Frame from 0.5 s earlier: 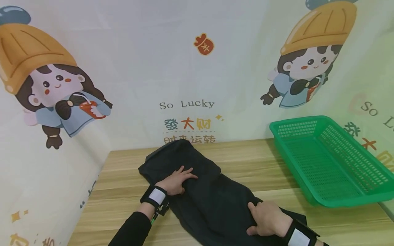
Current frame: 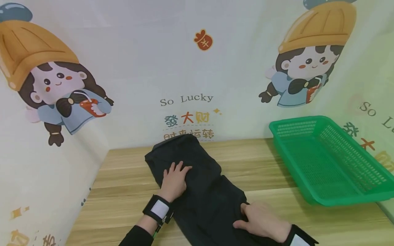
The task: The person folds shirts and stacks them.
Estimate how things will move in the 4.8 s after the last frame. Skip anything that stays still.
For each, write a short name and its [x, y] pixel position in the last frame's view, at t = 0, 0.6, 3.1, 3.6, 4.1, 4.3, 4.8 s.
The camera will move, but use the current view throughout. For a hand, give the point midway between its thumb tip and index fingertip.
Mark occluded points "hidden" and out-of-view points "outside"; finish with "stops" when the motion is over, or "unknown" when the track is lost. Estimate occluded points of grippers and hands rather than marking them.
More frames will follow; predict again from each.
black button-up shirt: [209, 202] [213, 208] hidden [215, 207] [216, 209] [216, 207] [215, 203]
left hand: [184, 170] [197, 187] unknown

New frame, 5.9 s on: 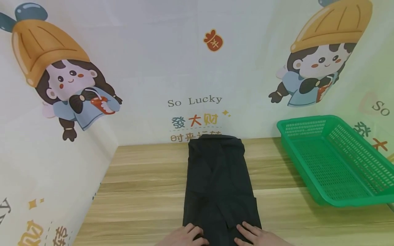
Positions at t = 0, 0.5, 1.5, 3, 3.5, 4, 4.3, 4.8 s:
black button-up shirt: [220, 198] [220, 198] [219, 198] [221, 203] [221, 192] [220, 174] [219, 170] [222, 198]
left hand: [202, 240] [197, 236] [196, 214] [190, 231] [191, 190] [190, 157] [192, 156] [195, 186]
right hand: [232, 241] [232, 240] [231, 221] unknown

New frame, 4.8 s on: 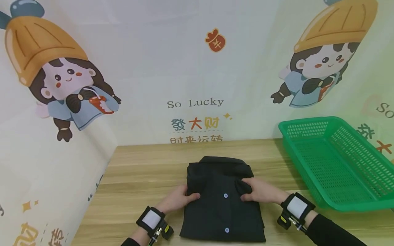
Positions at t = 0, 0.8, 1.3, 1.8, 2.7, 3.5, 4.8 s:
black button-up shirt: [223, 200] [224, 206] [223, 207] [224, 203] [224, 201] [223, 200] [203, 185]
left hand: [195, 188] [196, 187] [197, 188] [195, 173] [198, 163] unknown
right hand: [231, 187] [233, 185] [235, 190] [234, 173] [232, 162] [223, 186] [210, 190]

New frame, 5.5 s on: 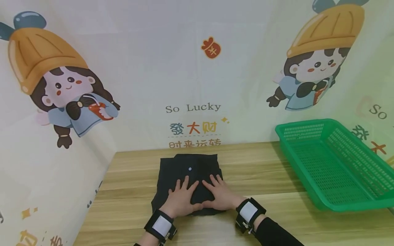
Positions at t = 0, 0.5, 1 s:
black button-up shirt: [190, 184] [174, 181] [141, 180]
left hand: [196, 187] [180, 182] [150, 181]
right hand: [198, 187] [220, 191] [227, 190]

